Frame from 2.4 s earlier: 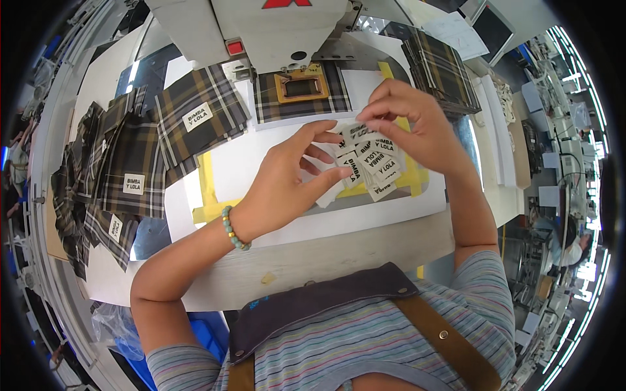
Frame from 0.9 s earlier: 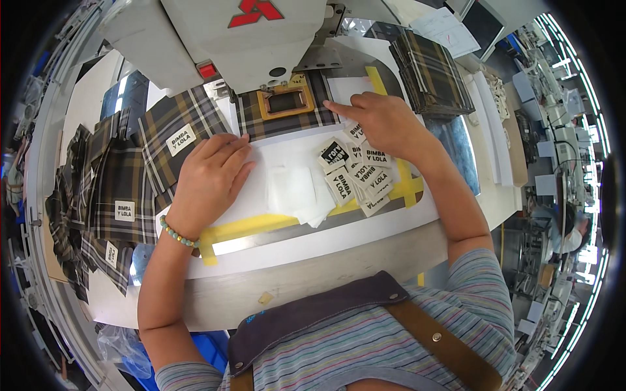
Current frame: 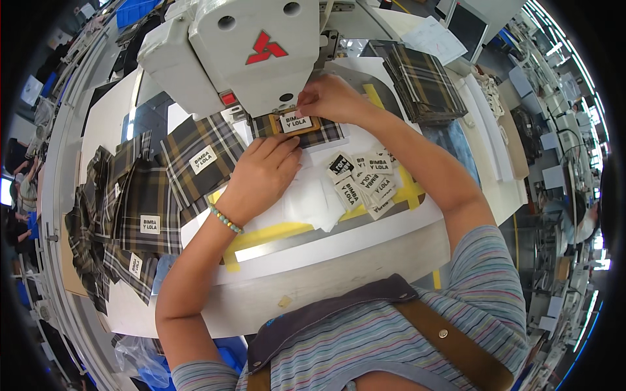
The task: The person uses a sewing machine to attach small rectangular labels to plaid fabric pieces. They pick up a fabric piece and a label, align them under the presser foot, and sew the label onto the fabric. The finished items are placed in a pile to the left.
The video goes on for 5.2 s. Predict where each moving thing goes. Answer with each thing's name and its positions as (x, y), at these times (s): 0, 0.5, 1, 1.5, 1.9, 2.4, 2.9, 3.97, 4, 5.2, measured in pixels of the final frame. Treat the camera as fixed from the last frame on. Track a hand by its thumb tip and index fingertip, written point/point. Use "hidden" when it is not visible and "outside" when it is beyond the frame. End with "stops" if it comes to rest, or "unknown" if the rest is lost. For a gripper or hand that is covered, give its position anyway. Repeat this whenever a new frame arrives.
left hand: (294, 169)/(298, 154) (289, 163)/(292, 133) (287, 161)/(292, 132) (285, 159)/(285, 136) (275, 157)/(273, 132) (271, 159)/(272, 132) (269, 159)/(269, 132) (236, 161)/(246, 148) (242, 161)/(253, 148) (282, 148)/(290, 125)
right hand: (298, 115)/(297, 107) (299, 117)/(297, 110) (318, 119)/(308, 115) (311, 133)/(291, 128) (313, 131)/(289, 129) (312, 130)/(288, 129) (309, 132)/(288, 131) (349, 90)/(339, 83) (349, 91)/(338, 83) (358, 91)/(347, 86)

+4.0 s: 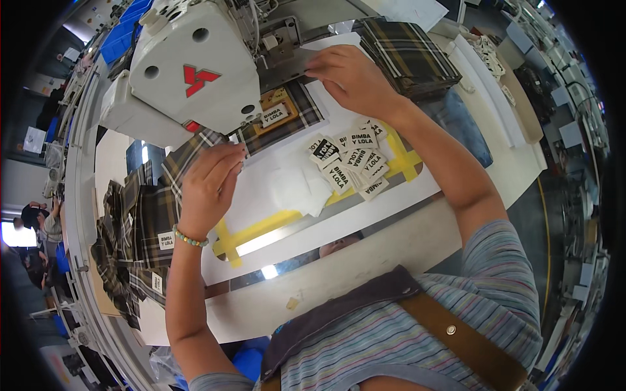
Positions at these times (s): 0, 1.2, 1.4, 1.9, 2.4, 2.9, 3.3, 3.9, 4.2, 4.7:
cream BIMBA Y LOLA label: (275, 114) (273, 116) (273, 116) (274, 117) (272, 118) (272, 118) (273, 121) (226, 150) (220, 171) (223, 166)
plaid fabric piece: (278, 116) (278, 116) (278, 116) (278, 116) (278, 116) (279, 120) (268, 130) (220, 148) (213, 166) (220, 162)
left hand: (234, 170)/(240, 155) (273, 150)/(277, 126) (272, 147)/(278, 124) (266, 143)/(270, 121) (246, 156)/(238, 135) (256, 143)/(247, 138) (251, 162)/(246, 161) (207, 187)/(203, 187) (199, 207)/(195, 209) (202, 182)/(190, 153)
right hand: (325, 79)/(312, 74) (338, 77)/(326, 75) (338, 79)/(326, 77) (338, 92)/(325, 83) (325, 122)/(313, 111) (326, 126)/(325, 113) (323, 128)/(322, 126) (318, 133)/(316, 128) (327, 133)/(327, 129) (367, 132)/(362, 127)

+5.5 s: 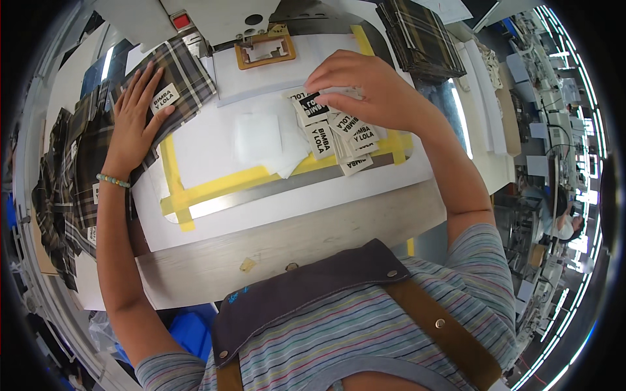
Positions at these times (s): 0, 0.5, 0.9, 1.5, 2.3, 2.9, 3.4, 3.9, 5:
thin white backing sheet: hidden (264, 126) (268, 101) (263, 98) (271, 71) (273, 65) (270, 59) stops
left hand: (171, 104)/(159, 67) (245, 92)/(255, 82) (258, 103)/(258, 90) (241, 100)/(248, 94) (244, 106)/(253, 96) (245, 115)/(252, 89) (287, 131)/(274, 76) (290, 122)/(277, 65) (156, 117)/(151, 81)
right hand: (322, 104)/(315, 92) (267, 128)/(272, 119) (280, 89)/(279, 89) (287, 99)/(279, 91) (303, 86)/(304, 83) (299, 99)/(293, 71) (297, 97)/(290, 66) (304, 95)/(296, 67) (427, 51)/(426, 48)

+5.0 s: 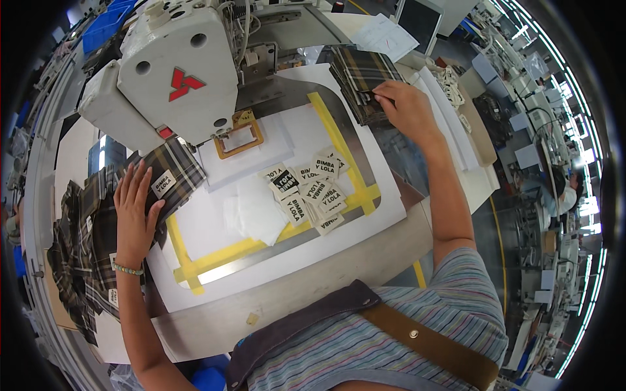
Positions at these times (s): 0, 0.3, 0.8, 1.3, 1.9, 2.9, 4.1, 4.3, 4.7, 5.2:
plaid fabric piece: (372, 78) (369, 74) (312, 117) (281, 125) (296, 126) (298, 123) (292, 122) (289, 123) (259, 130) (270, 138)
left hand: (158, 200)/(150, 169) (210, 204)/(212, 186) (280, 172)/(290, 155) (252, 181)/(259, 168) (256, 178)/(265, 166) (255, 177)/(258, 161) (273, 200)/(259, 162) (270, 198)/(261, 168) (243, 189)/(251, 172) (237, 184)/(241, 175)
right hand: (378, 98)/(377, 95) (379, 81)/(379, 76) (307, 155)/(302, 151) (318, 148)/(313, 143) (327, 151)/(322, 147) (325, 147)/(317, 141) (325, 146)/(313, 137) (325, 146)/(311, 137) (296, 149)/(281, 142) (309, 149)/(295, 142)

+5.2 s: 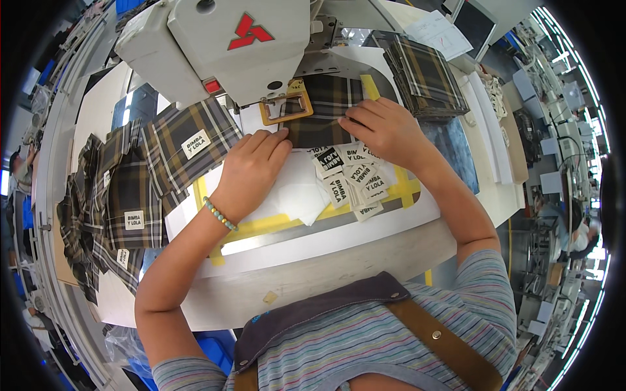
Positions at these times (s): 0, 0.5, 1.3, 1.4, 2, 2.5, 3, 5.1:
plaid fabric piece: (321, 111) (304, 109) (287, 114) stops
left hand: (277, 154)/(283, 145) (263, 162)/(271, 150) (242, 173)/(253, 143) (241, 173)/(252, 143) (247, 178)/(252, 155) (247, 178)/(254, 148) (245, 179)/(252, 151) (282, 153)/(285, 120)
right hand: (358, 131)/(345, 121) (343, 122)/(329, 111) (344, 147)/(330, 123) (344, 145)/(330, 121) (343, 150)/(331, 124) (343, 149)/(330, 125) (343, 152)/(334, 128) (303, 138)/(301, 117)

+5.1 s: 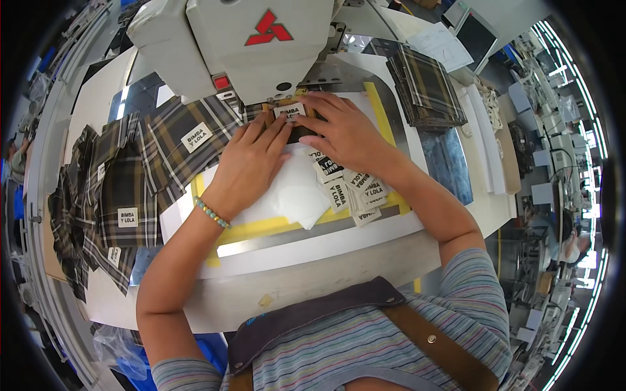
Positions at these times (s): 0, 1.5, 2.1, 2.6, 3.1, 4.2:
left hand: (282, 156)/(287, 123) (278, 154)/(278, 126) (280, 157)/(280, 136) (283, 160)/(287, 129) (286, 160)/(283, 119) (260, 145)/(258, 124)
right hand: (304, 142)/(302, 121) (309, 119)/(308, 112) (296, 106)/(303, 104) (295, 105)/(301, 105) (299, 106)/(301, 105) (314, 123)/(301, 117)

